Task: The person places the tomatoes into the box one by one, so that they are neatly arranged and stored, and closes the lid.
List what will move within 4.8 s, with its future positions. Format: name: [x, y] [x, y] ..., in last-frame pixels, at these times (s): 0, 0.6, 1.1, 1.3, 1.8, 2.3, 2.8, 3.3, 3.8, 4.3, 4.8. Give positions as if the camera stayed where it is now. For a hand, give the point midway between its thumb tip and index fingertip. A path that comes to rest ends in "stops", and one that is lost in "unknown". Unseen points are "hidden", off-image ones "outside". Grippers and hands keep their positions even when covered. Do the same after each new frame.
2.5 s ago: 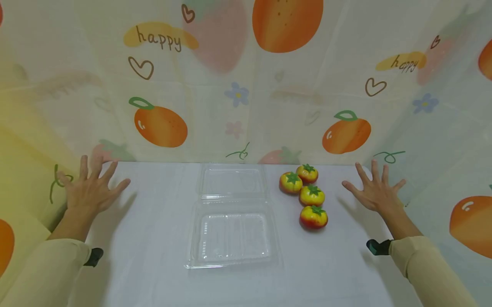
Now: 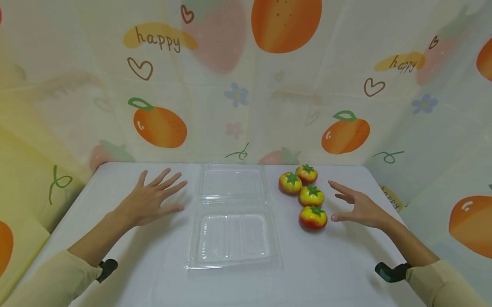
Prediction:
yellow-red tomato: [313, 218] [313, 218] [313, 218] [313, 218] [313, 218] [312, 219] [312, 219] [310, 216] [298, 208] [281, 206] [265, 206]
right hand: [324, 198] [320, 204] [318, 208] [317, 210] [313, 214] [311, 215] [310, 215] [308, 212] [296, 204] [279, 202] [263, 204]

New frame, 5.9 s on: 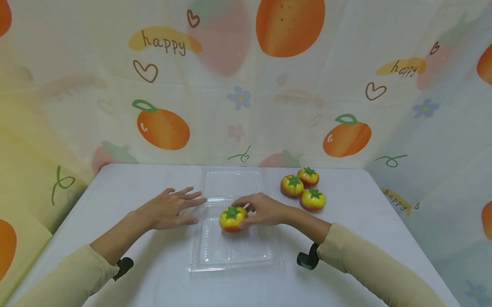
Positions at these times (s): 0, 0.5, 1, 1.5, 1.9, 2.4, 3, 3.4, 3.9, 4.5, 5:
yellow-red tomato: [233, 219] [223, 222] [217, 225] [215, 224] [218, 224] stops
right hand: [231, 216] [219, 219] [214, 222] [211, 221] [215, 221] [241, 212] [288, 188] [305, 189] [311, 193] [311, 197] [309, 198]

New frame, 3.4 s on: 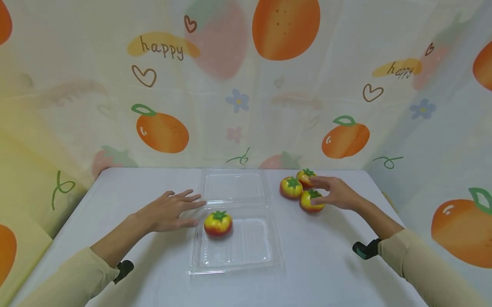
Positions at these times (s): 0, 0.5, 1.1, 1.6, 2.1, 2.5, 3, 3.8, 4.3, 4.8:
yellow-red tomato: [311, 201] [312, 201] [312, 202] [312, 202] [312, 206] [310, 208] [293, 206] [258, 225] [243, 239] [230, 247]
right hand: [304, 191] [310, 195] [310, 198] [308, 199] [308, 202] [305, 204] [288, 204] [255, 226] [239, 239] [227, 247]

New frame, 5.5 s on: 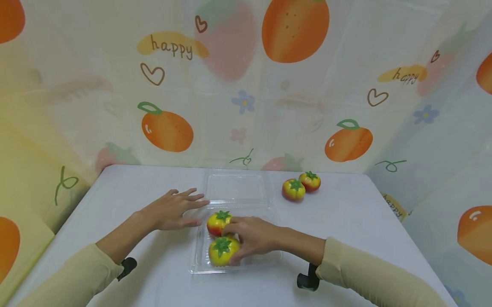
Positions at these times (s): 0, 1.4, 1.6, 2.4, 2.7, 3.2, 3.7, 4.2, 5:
right hand: [220, 249] [217, 248] [231, 238] [283, 183] [291, 181] [293, 186] [293, 187] [294, 188] [295, 192]

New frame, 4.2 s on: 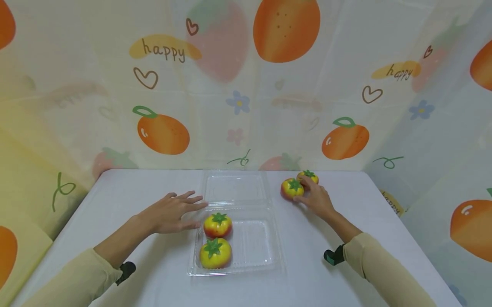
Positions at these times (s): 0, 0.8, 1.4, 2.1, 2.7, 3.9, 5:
yellow-red tomato: [292, 189] [294, 193] [293, 195] [283, 201] [272, 206] [258, 227] [258, 225]
right hand: [291, 188] [293, 192] [293, 195] [284, 201] [273, 205] [257, 224] [260, 214]

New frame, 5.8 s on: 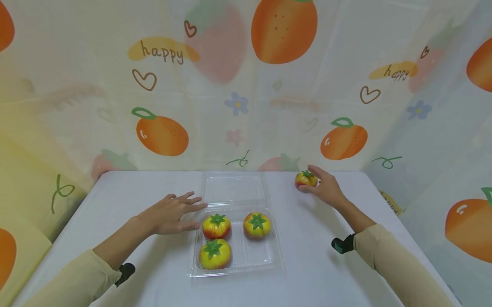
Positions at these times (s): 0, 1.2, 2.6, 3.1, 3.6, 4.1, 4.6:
yellow-red tomato: [306, 181] [306, 181] [300, 197] [290, 204] [276, 217] [268, 233] [264, 244]
right hand: [298, 177] [306, 180] [297, 194] [288, 203] [273, 215] [265, 229] [262, 240]

